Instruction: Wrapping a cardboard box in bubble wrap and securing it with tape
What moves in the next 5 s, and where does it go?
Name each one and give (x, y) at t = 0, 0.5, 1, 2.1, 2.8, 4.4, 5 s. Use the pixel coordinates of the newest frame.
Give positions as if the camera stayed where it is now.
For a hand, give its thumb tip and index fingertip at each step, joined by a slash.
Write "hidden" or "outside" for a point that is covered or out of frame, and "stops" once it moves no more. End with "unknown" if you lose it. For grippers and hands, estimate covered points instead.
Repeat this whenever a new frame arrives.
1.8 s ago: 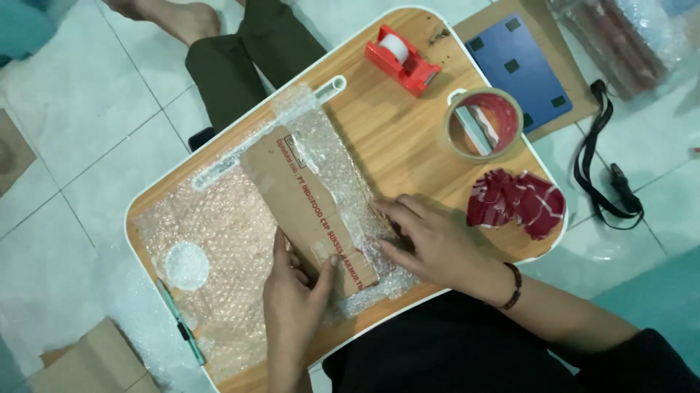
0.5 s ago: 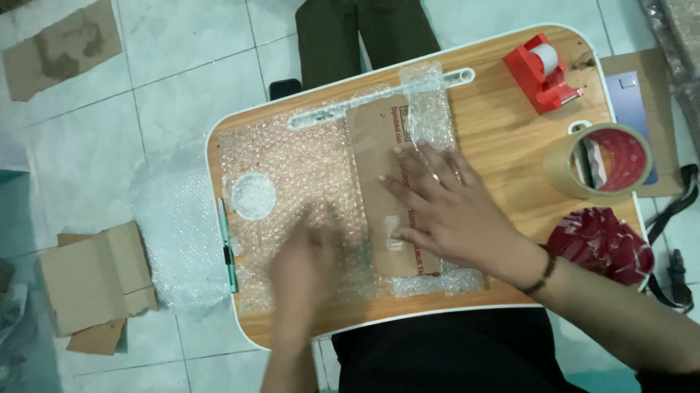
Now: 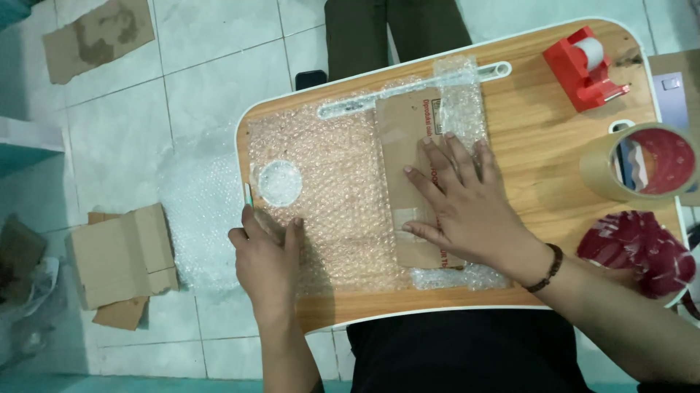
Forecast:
cardboard box with red print: (424, 180) (427, 179) (429, 180) (453, 179) (439, 184) (429, 174) (451, 184)
bubble wrap sheet: (366, 186) (370, 182) (366, 190) (465, 174) (456, 176) (432, 172) (466, 180)
teal utility knife: (248, 199) (248, 199) hidden hidden hidden (266, 211) (247, 226)
left hand: (297, 220)/(246, 207) (281, 226)/(266, 217) (337, 217)/(323, 189) (398, 178)/(397, 134) (452, 192)/(427, 139) (269, 222)/(279, 216) (239, 255)/(230, 231)
right hand: (405, 229)/(407, 167) (408, 228)/(410, 170) (406, 228)/(410, 171) (545, 224)/(567, 181) (465, 200)/(466, 158) (445, 198)/(454, 159) (456, 211)/(474, 161)

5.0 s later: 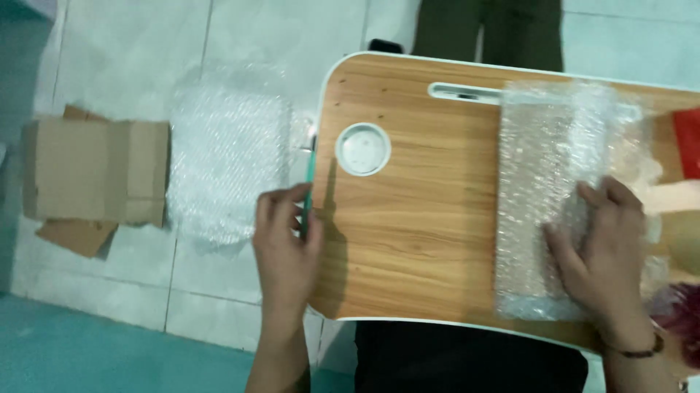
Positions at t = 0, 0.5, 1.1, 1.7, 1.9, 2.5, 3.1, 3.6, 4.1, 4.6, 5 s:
cardboard box with red print: (550, 202) (541, 190) (525, 193) (510, 184) (520, 178) (562, 179) (575, 220) (539, 212) (504, 206) (514, 219) (514, 220)
bubble wrap sheet: (567, 202) (555, 187) (535, 190) (516, 186) (524, 176) (558, 166) (569, 219) (536, 212) (502, 203) (512, 219) (511, 220)
teal utility knife: (308, 186) (329, 191) (319, 204) stops
left hand: (306, 215)/(306, 186) (435, 204)/(431, 180) (517, 195)/(491, 157) (513, 189)/(500, 178) (519, 192)/(503, 178) (533, 223)/(519, 198) (594, 378)/(596, 353) (483, 238)/(493, 203) (508, 264)/(446, 179) (528, 300)/(485, 234) (503, 241)/(501, 178)
right hand: (548, 230)/(584, 186) (572, 214)/(583, 171) (579, 214)/(576, 192) (572, 205)/(573, 184) (581, 207)/(598, 178) (606, 238)/(615, 218) (588, 247)/(563, 227) (544, 262)/(531, 255) (554, 248)/(551, 240) (521, 273)/(559, 204) (547, 259)/(536, 209)

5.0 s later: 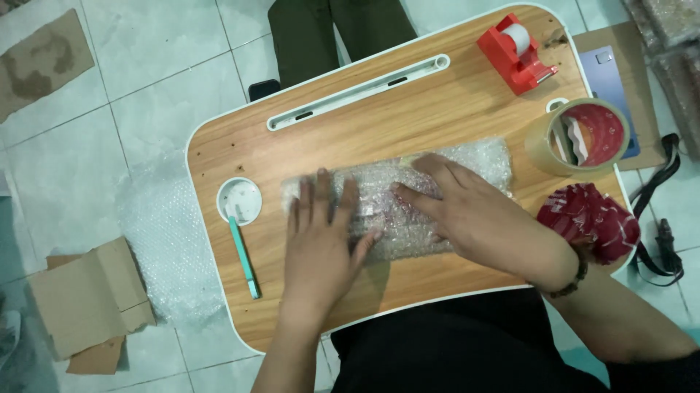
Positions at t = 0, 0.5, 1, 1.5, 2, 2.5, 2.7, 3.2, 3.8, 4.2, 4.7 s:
cardboard box with red print: (399, 203) (394, 204) (391, 203) (396, 209) (398, 211) (397, 205) (397, 206) (392, 226) stops
bubble wrap sheet: (399, 203) (394, 204) (391, 203) (396, 209) (398, 211) (397, 205) (397, 206) (392, 226) stops
red tape dispenser: (515, 55) (515, 55) (515, 55) (515, 55) (515, 55) (488, 60) (425, 76) (395, 144) (380, 147) (379, 147) (374, 145)
left hand: (381, 232)/(352, 179) (385, 234)/(375, 197) (454, 230)/(451, 162) (467, 241)/(450, 163) (467, 243)/(453, 172) (466, 227)/(436, 170) (455, 226)/(438, 182) (412, 237)/(414, 207) (367, 172)/(365, 135) (366, 172)/(362, 139) (361, 170)/(360, 128)
right hand: (436, 229)/(398, 191) (439, 225)/(423, 197) (482, 234)/(482, 206) (546, 227)/(558, 207) (535, 201)/(566, 189) (503, 92)/(524, 75) (441, 105)/(447, 78) (416, 164)/(407, 131) (372, 133)/(399, 141) (379, 143)/(401, 145) (395, 134)/(416, 136)

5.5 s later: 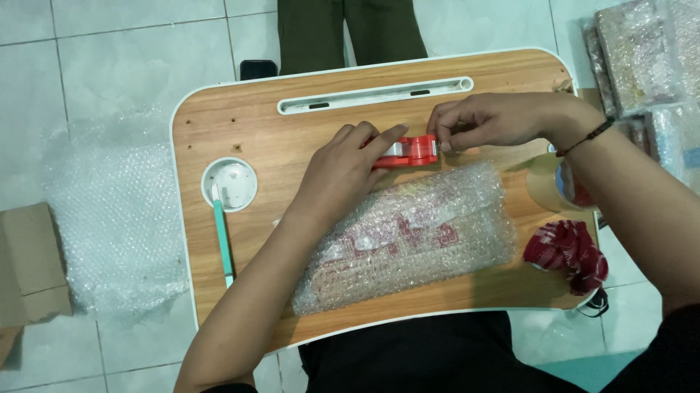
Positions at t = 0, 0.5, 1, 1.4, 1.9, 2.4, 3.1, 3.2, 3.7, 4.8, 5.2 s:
cardboard box with red print: (400, 239) (400, 239) (400, 239) (400, 239) (391, 228) stops
bubble wrap sheet: (400, 239) (400, 239) (400, 239) (400, 239) (391, 228) stops
piece of clear tape: hidden hidden (448, 141) (496, 196) (481, 226) (470, 216) (469, 212) (468, 207) (459, 212) (456, 218) (459, 228)
left hand: (385, 172)/(404, 127) (385, 174)/(404, 131) (385, 174)/(402, 125) (390, 175)/(396, 111) (428, 232)/(439, 217) (428, 235)/(431, 228) (427, 238)/(427, 229) (430, 240)/(429, 231) (431, 244)/(432, 231) (426, 240)/(422, 238) (427, 243)/(428, 235)
right hand: (443, 150)/(457, 157) (439, 152)/(447, 153) (450, 139)/(458, 138) (502, 194)/(503, 187) (489, 228)/(487, 224) (478, 213)/(472, 220) (475, 208)/(472, 216) (472, 203)/(476, 223) (464, 203)/(463, 223) (459, 218)/(475, 238) (465, 228)/(501, 235)

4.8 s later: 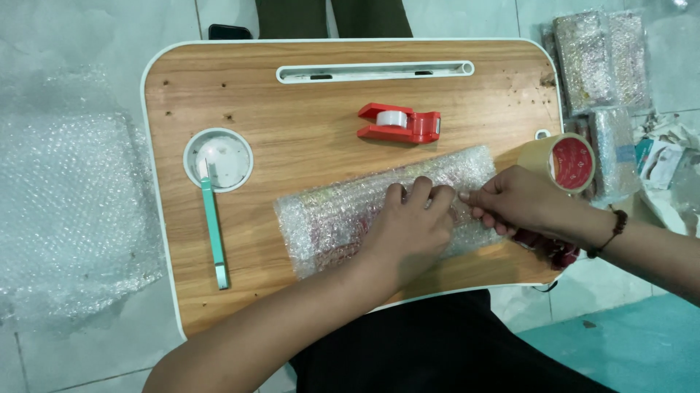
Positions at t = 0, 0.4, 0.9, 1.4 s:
cardboard box with red print: (390, 214) (391, 214) (402, 209) (423, 203)
bubble wrap sheet: (390, 214) (391, 214) (402, 209) (423, 203)
left hand: (442, 218)/(434, 217) (440, 222)/(439, 215) (444, 225)/(454, 206) (463, 220)/(457, 204)
right hand: (463, 199)/(477, 218) (466, 209)/(500, 215) (481, 237)/(504, 227) (476, 244)/(495, 252)

